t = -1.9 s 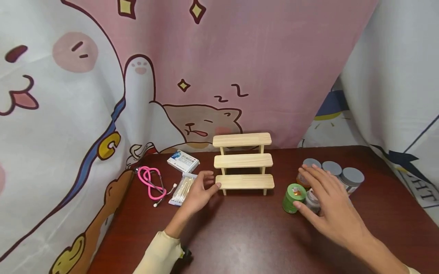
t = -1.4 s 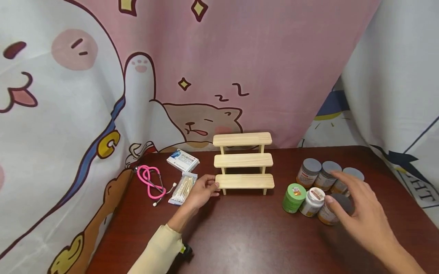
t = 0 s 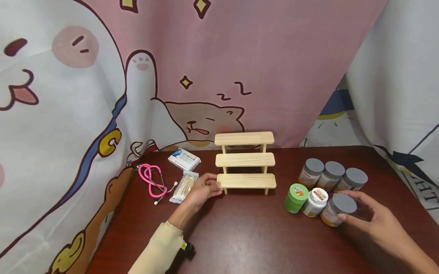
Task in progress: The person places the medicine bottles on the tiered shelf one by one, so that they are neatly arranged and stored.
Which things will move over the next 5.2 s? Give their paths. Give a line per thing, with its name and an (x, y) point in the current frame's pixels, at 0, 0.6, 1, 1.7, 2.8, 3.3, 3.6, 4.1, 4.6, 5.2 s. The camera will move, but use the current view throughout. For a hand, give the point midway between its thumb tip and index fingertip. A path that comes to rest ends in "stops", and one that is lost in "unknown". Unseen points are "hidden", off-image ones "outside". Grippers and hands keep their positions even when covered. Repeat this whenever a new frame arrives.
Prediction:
gray-lidded medicine bottle: (338, 209) (347, 187) (323, 154) (268, 132) (229, 126) stops
right hand: (344, 204) (350, 179) (331, 147) (274, 123) (232, 117) (230, 116) (238, 114) (279, 128) (323, 157) (331, 186)

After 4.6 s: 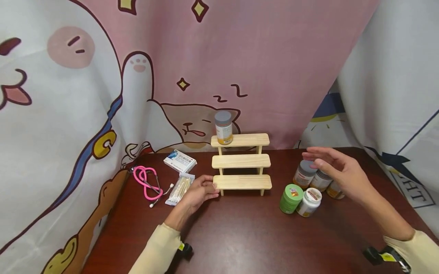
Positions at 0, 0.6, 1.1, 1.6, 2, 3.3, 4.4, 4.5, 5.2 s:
white medicine bottle: (309, 202) (309, 202) (309, 200) (310, 201) (324, 186) (260, 129) (242, 127) stops
right hand: (317, 157) (325, 186) (320, 196) (320, 194) (335, 177) (267, 119) (248, 117) (248, 118) (264, 128)

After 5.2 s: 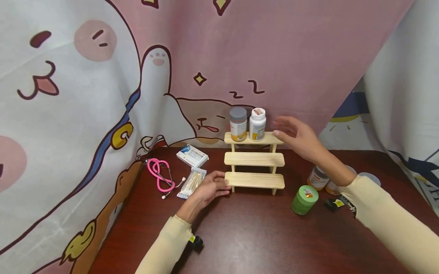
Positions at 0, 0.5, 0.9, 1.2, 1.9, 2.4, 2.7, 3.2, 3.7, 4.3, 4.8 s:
green medicine bottle: (305, 200) (305, 200) (305, 200) (305, 200) (305, 200) (309, 180) (308, 155) (288, 129) (281, 124) stops
right hand: (280, 126) (300, 158) (307, 179) (306, 191) (302, 195) (308, 174) (307, 149) (287, 124) (279, 120) (277, 118) (285, 118)

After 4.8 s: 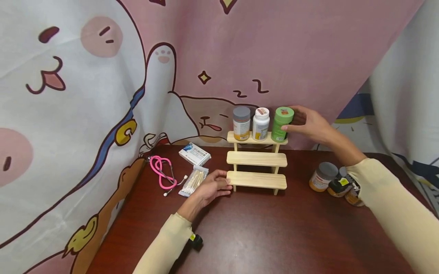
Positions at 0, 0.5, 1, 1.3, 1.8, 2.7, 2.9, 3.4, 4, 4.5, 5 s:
gray-lidded medicine bottle: (355, 198) (355, 198) (355, 198) (355, 198) (367, 192) (372, 191) (377, 188) (392, 172) (368, 149) (317, 147) (279, 149)
right hand: (289, 118) (329, 138) (370, 163) (374, 179) (373, 184) (383, 181) (388, 179) (403, 163) (381, 140) (325, 141) (287, 144)

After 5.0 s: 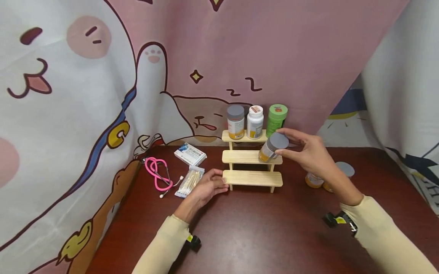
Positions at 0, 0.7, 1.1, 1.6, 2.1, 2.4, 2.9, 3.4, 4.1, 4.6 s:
gray-lidded medicine bottle: (273, 148) (243, 147) (237, 147) stops
gray-lidded medicine bottle: (340, 175) (340, 175) (340, 175) (340, 175) (340, 175) (340, 175) (340, 175) (340, 175) (340, 178) (348, 167)
right hand: (282, 142) (250, 141) (242, 140) (241, 139) (254, 146) (285, 153) (341, 158) (352, 167) (347, 171) (357, 158)

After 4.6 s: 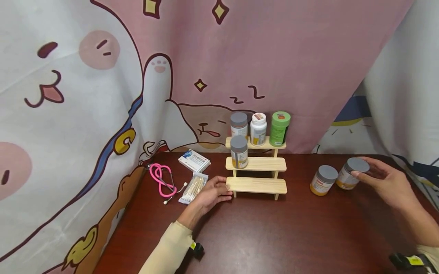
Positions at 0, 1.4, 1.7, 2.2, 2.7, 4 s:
gray-lidded medicine bottle: (353, 174) (278, 151) (266, 152) (260, 153) stops
right hand: (361, 164) (286, 143) (273, 145) (266, 145) (264, 144) (333, 164)

